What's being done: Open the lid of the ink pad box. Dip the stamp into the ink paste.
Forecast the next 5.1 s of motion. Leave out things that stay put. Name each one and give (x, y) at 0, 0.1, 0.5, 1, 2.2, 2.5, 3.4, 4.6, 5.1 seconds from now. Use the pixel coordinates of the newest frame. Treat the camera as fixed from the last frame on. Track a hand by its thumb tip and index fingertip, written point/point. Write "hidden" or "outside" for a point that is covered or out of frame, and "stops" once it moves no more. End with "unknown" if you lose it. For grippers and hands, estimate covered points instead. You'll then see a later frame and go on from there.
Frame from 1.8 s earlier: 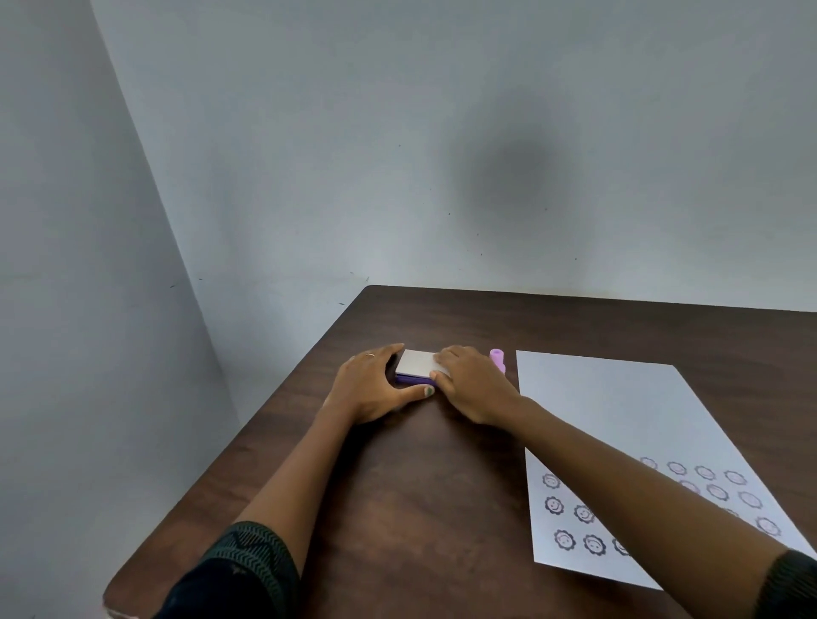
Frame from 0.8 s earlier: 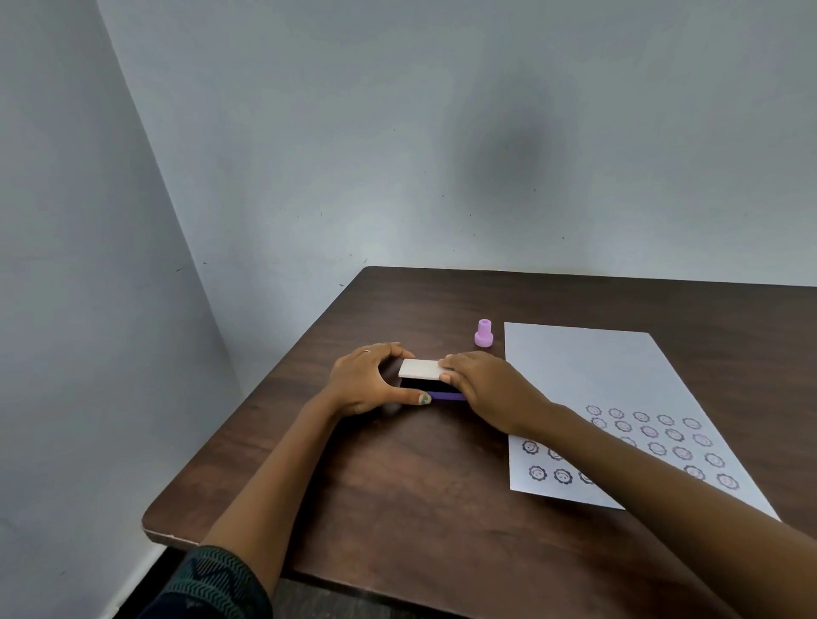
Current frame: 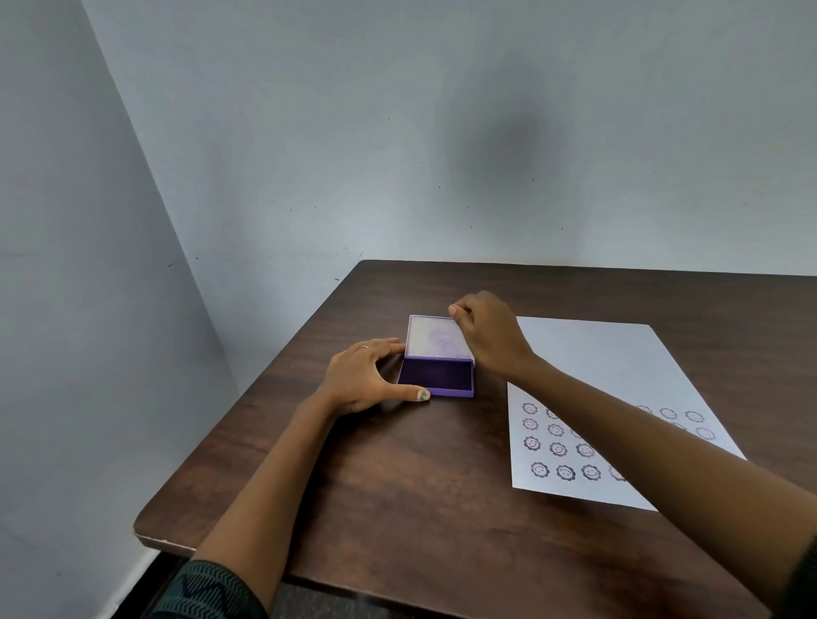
small pink stamp: (484, 323) (484, 323) (484, 323) (484, 323) (499, 322) (508, 310) (539, 300) (534, 307) (443, 352)
round pink stamp cap with yellow smiley: hidden hidden hidden hidden (492, 329) (497, 316) (522, 302) (498, 359) (498, 359)
left hand: (427, 389)/(408, 339) (427, 390)/(407, 340) (427, 389)/(405, 337) (427, 391)/(400, 339) (429, 394)/(419, 346) (447, 344)/(420, 301) (526, 307)/(519, 286) (457, 338)/(446, 305) (419, 402)/(402, 331)
right hand: (455, 303)/(457, 313) (453, 305)/(454, 319) (436, 319)/(433, 326) (426, 329)/(431, 346) (498, 312)/(500, 303) (512, 306)/(513, 299) (545, 299)/(536, 287) (536, 306)/(543, 296) (442, 351)/(443, 332)

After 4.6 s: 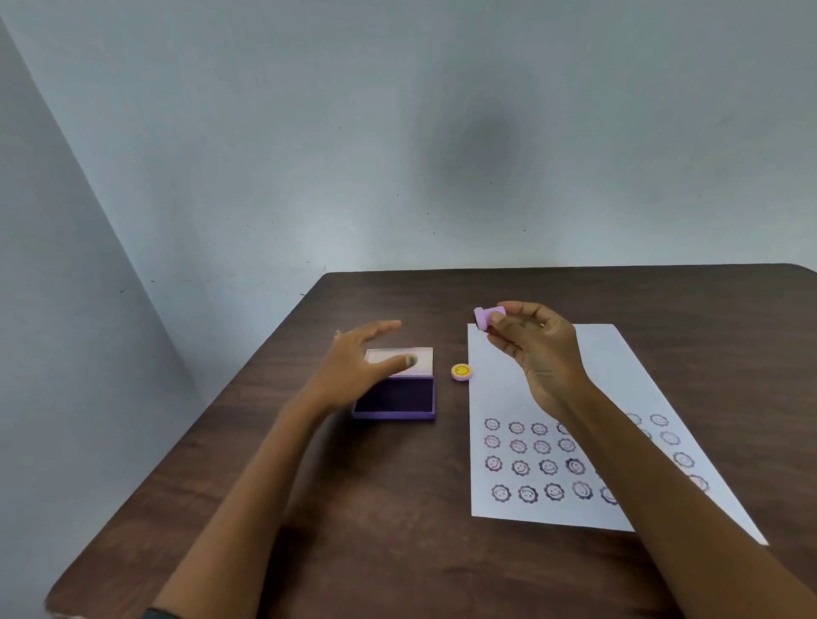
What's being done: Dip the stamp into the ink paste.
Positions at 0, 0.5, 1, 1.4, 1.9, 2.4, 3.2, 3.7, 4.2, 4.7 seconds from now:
purple ink pad box with white lid: (397, 387) (397, 387) (376, 394) (380, 394) (384, 394) (385, 394) (390, 390) stops
small pink stamp: (489, 316) (397, 371) (365, 391) (363, 396) (361, 397) (363, 396) (361, 399) (364, 396) (362, 398) (374, 369)
left hand: (414, 353)/(402, 319) (377, 425)/(360, 349) (377, 417)/(359, 353) stops
right hand: (492, 315)/(500, 304) (397, 369)/(398, 349) (364, 388)/(359, 370) (363, 389)/(355, 375) (358, 392)/(355, 375) (361, 386)/(358, 372) (364, 390)/(356, 380) (365, 384)/(362, 370) (364, 398)/(358, 388) (378, 364)/(378, 351)

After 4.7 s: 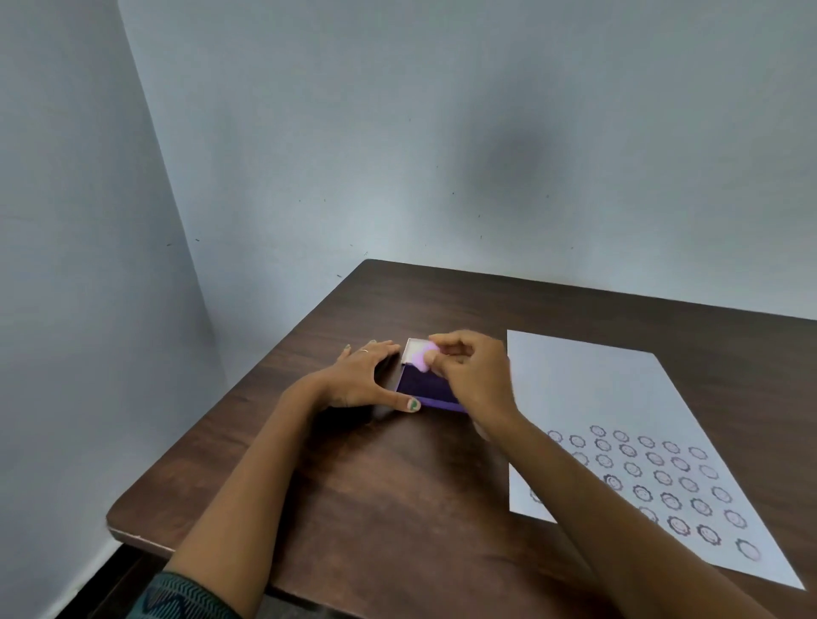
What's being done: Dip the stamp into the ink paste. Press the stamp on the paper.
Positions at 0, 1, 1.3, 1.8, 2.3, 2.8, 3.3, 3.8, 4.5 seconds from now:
small pink stamp: (425, 357) (600, 341) (591, 388) (586, 412) (583, 418) stops
left hand: (418, 403)/(402, 343) (540, 402)/(511, 339) (580, 455)/(550, 375) (581, 460)/(553, 380) stops
right hand: (428, 353)/(429, 341) (618, 342)/(604, 327) (595, 393)/(592, 369) (588, 410)/(578, 393) (583, 411)/(572, 396) (582, 414)/(572, 401) (577, 425)/(570, 400) (576, 415)/(572, 395) (575, 415)/(572, 395)

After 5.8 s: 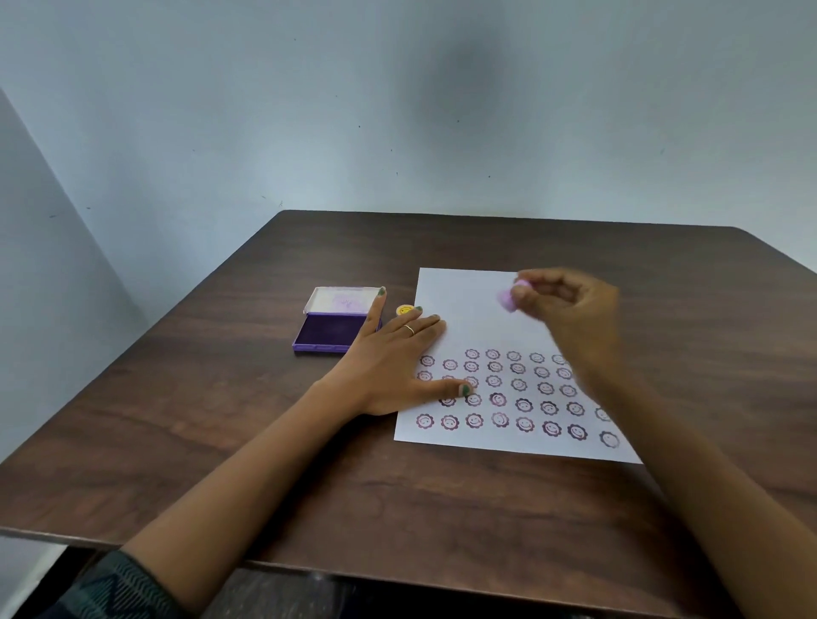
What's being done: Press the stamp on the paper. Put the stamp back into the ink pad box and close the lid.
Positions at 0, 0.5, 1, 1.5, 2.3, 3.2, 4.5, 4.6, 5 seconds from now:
small pink stamp: (513, 296) (490, 273) (474, 273) (460, 277) (452, 276) (468, 272) (441, 312) (431, 315) (421, 318)
round pink stamp cap with yellow smiley: (405, 310) (405, 310) (409, 310) (423, 266) (440, 279) (458, 279) (437, 321) (428, 323) hidden
left hand: (468, 386)/(451, 311) (431, 316)/(421, 282) (416, 301)/(417, 293) (424, 270)/(422, 256) (439, 286)/(433, 266) (458, 319)/(448, 285) (361, 289)/(346, 264) (355, 295)/(329, 270) (348, 339)/(318, 273)
right hand: (512, 291)/(517, 276) (499, 266)/(503, 255) (485, 268)/(485, 258) (471, 272)/(473, 260) (460, 272)/(464, 258) (471, 265)/(480, 252) (438, 306)/(443, 294) (427, 309)/(428, 296) (410, 293)/(428, 258)

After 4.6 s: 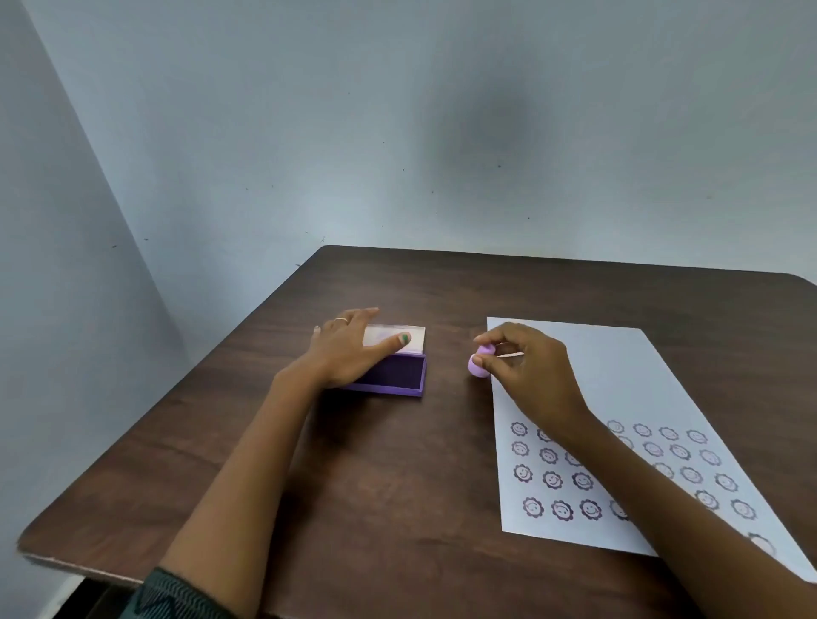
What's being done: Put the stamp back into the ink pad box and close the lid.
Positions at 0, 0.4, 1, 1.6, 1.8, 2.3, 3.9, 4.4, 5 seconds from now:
purple ink pad box with white lid: (392, 364) (392, 364) (385, 361) (389, 359) (388, 360) (377, 374) (404, 360) (417, 350) (398, 333)
left hand: (402, 334)/(375, 308) (398, 380)/(364, 310) (399, 393)/(365, 318) (400, 393)/(363, 323) (392, 395)/(371, 328) (383, 395)/(375, 347) (409, 374)/(416, 334) (413, 367)/(420, 316) (450, 389)/(412, 345)
right hand: (477, 353)/(478, 339) (462, 336)/(479, 301) (416, 320)/(416, 323) (426, 300)/(419, 300) (422, 310)/(411, 308) (415, 396)/(393, 372) unknown

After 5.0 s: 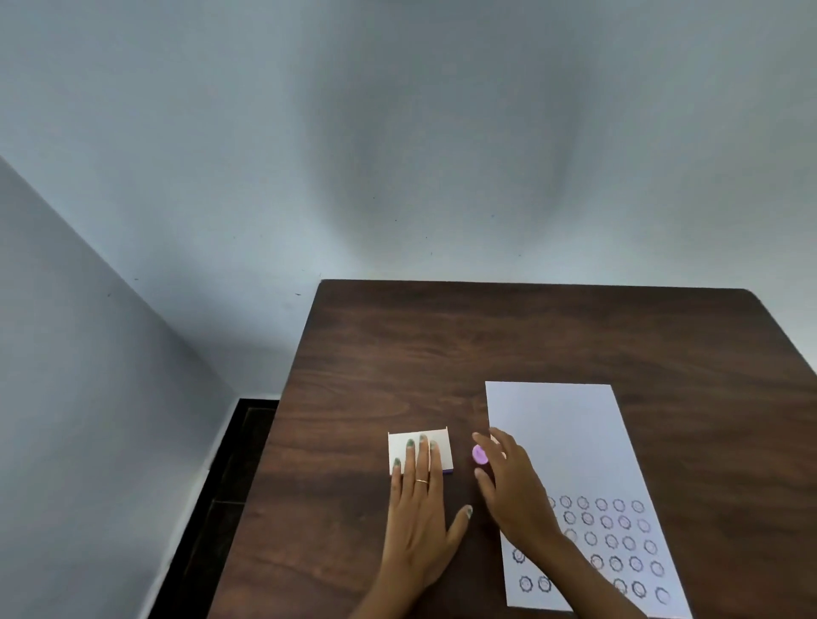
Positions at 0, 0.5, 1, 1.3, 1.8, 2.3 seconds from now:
purple ink pad box with white lid: (420, 452) (422, 440) (421, 413) stops
small pink stamp: (480, 453) (476, 447) (469, 404) stops
left hand: (466, 511)/(431, 456) (458, 489)/(429, 439) (460, 465)/(428, 405) (463, 454)/(433, 401) (468, 455)/(440, 402) (468, 448)/(440, 399)
right hand: (479, 465)/(476, 432) (478, 447)/(471, 439) (465, 406)/(466, 387) (517, 434)/(530, 402) (517, 441)/(538, 407) (521, 436)/(539, 408)

